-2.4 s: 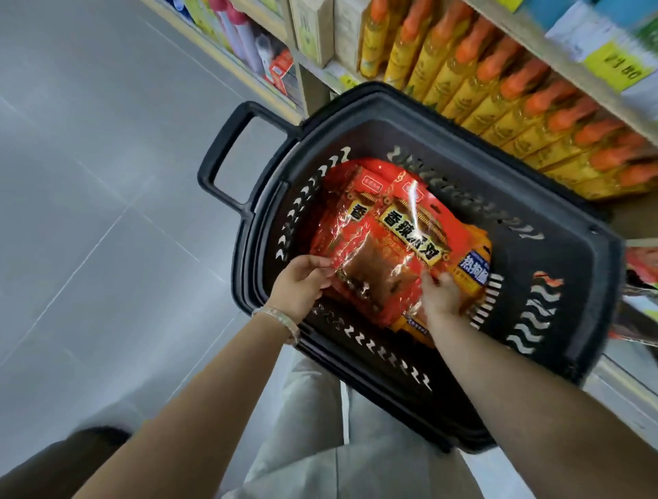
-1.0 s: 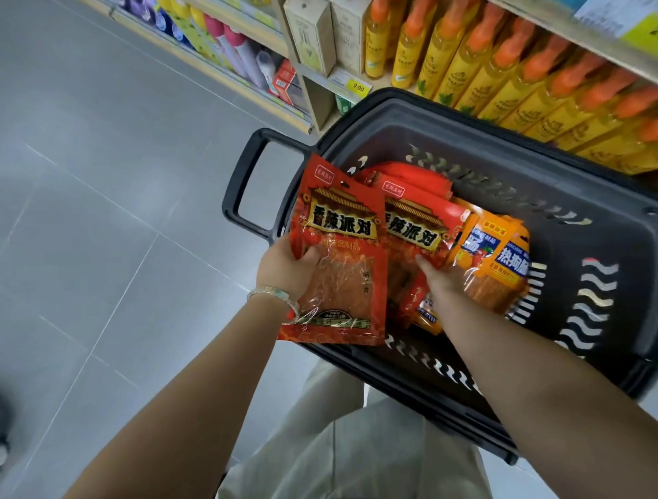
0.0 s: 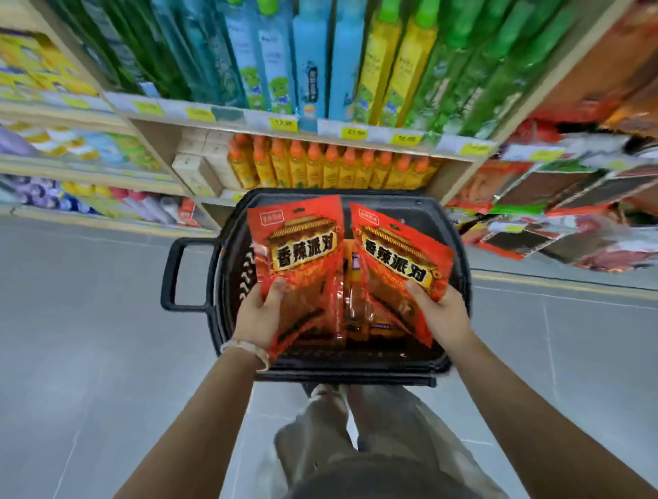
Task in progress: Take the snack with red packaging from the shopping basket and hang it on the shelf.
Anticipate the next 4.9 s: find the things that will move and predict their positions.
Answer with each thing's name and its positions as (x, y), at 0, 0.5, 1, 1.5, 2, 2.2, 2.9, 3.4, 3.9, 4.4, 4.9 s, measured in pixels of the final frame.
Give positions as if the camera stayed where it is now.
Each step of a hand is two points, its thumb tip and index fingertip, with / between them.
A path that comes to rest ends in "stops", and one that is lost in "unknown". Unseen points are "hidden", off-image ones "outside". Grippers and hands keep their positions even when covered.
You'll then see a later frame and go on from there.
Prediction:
red snack packet: (301, 273) (528, 278) outside outside outside outside outside hidden hidden hidden hidden
red snack packet: (397, 273) outside outside outside hidden hidden outside outside hidden hidden hidden
left hand: (279, 277)/(286, 284) (482, 266)/(479, 284) outside outside unknown
right hand: (406, 283)/(406, 277) outside/(653, 347) outside unknown

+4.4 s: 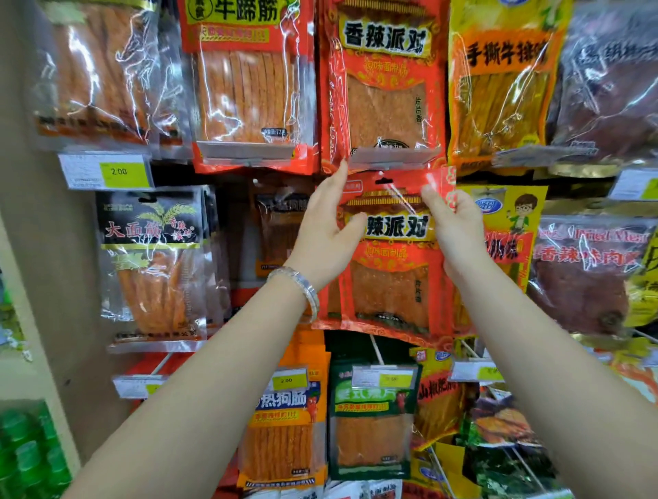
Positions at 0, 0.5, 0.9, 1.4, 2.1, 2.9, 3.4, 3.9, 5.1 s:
red snack packet: (391, 257) (392, 268) (369, 258) (367, 250) (354, 295) stops
left hand: (361, 210)/(342, 159) (370, 213)/(347, 155) (349, 277)/(335, 234) (342, 298)/(326, 255) (315, 481)/(325, 468) unknown
right hand: (425, 186)/(433, 211) (415, 193)/(423, 210) (401, 235)/(434, 204) (380, 275)/(384, 235) (379, 477)/(377, 471) unknown

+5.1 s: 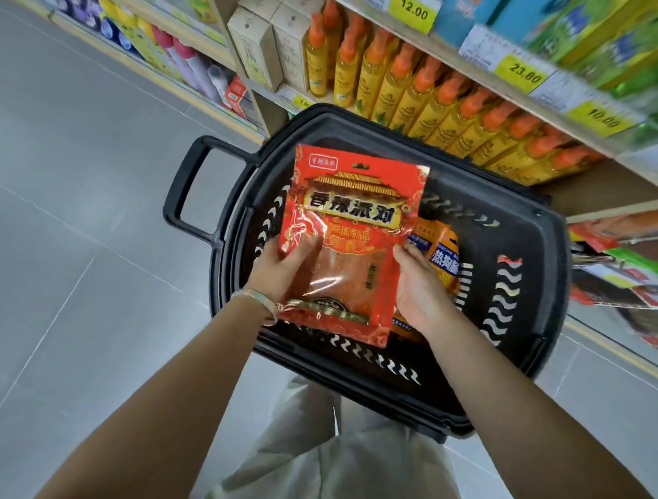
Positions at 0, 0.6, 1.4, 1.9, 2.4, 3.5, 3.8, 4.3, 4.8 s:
red snack packet: (347, 245) (298, 250) (343, 273) outside hidden hidden hidden hidden hidden
red snack packet: hidden (361, 247) (531, 338) outside hidden hidden hidden hidden hidden
left hand: (315, 235)/(301, 243) (273, 246)/(266, 245) (333, 250)/(321, 243) outside unknown
right hand: (394, 244)/(388, 245) (368, 253)/(375, 262) (543, 360)/(521, 358) outside unknown

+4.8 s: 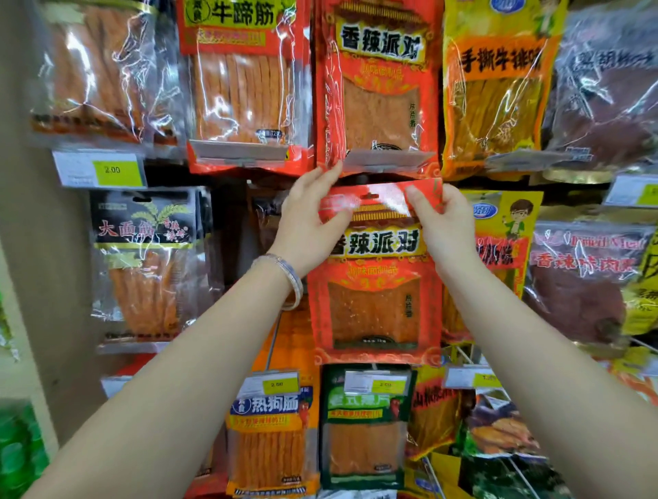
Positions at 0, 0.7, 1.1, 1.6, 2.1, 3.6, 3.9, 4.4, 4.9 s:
red snack packet: (376, 273) (364, 268) (363, 260) (357, 253) (344, 292) stops
left hand: (346, 207)/(337, 160) (334, 280)/(324, 226) (332, 310)/(324, 256) (334, 303)/(321, 253) outside unknown
right hand: (408, 185)/(407, 192) (405, 248)/(432, 210) (377, 303)/(377, 267) (372, 298)/(368, 266) outside/(378, 490) outside outside outside outside

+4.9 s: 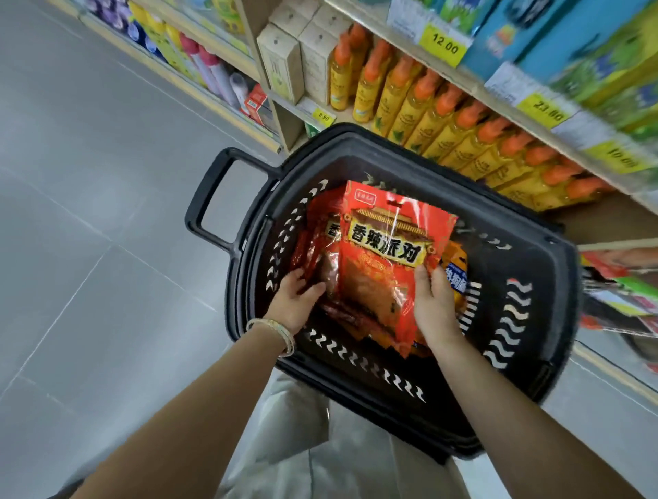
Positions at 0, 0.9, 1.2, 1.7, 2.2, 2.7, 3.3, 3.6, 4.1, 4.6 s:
red snack packet: (389, 265) (306, 264) (305, 263) (285, 254) (516, 392) hidden hidden hidden hidden hidden
red snack packet: (327, 242) (367, 252) (371, 264) (410, 303) outside hidden hidden hidden hidden hidden
left hand: (324, 282)/(304, 268) (294, 245)/(288, 253) (294, 246)/(291, 251) (272, 246)/(264, 251) (522, 415)/(493, 398) unknown
right hand: (418, 264)/(408, 271) (374, 259)/(384, 267) (379, 273)/(387, 276) (423, 321)/(409, 327) outside unknown

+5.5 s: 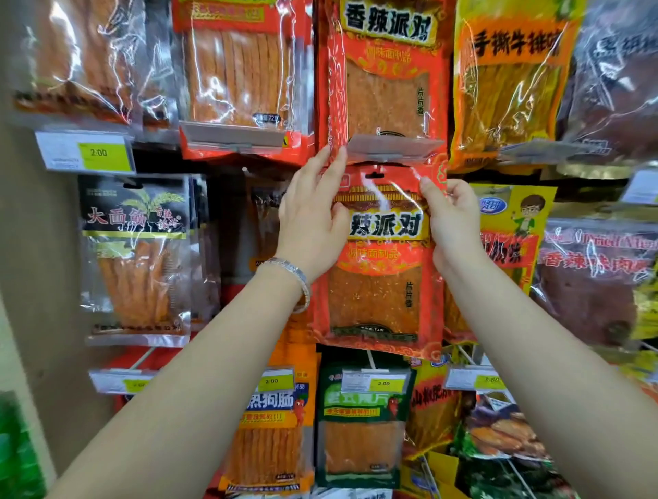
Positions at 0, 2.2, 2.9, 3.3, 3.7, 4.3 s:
left hand: (335, 199)/(340, 145) outside unknown
right hand: (421, 177)/(428, 189) outside unknown

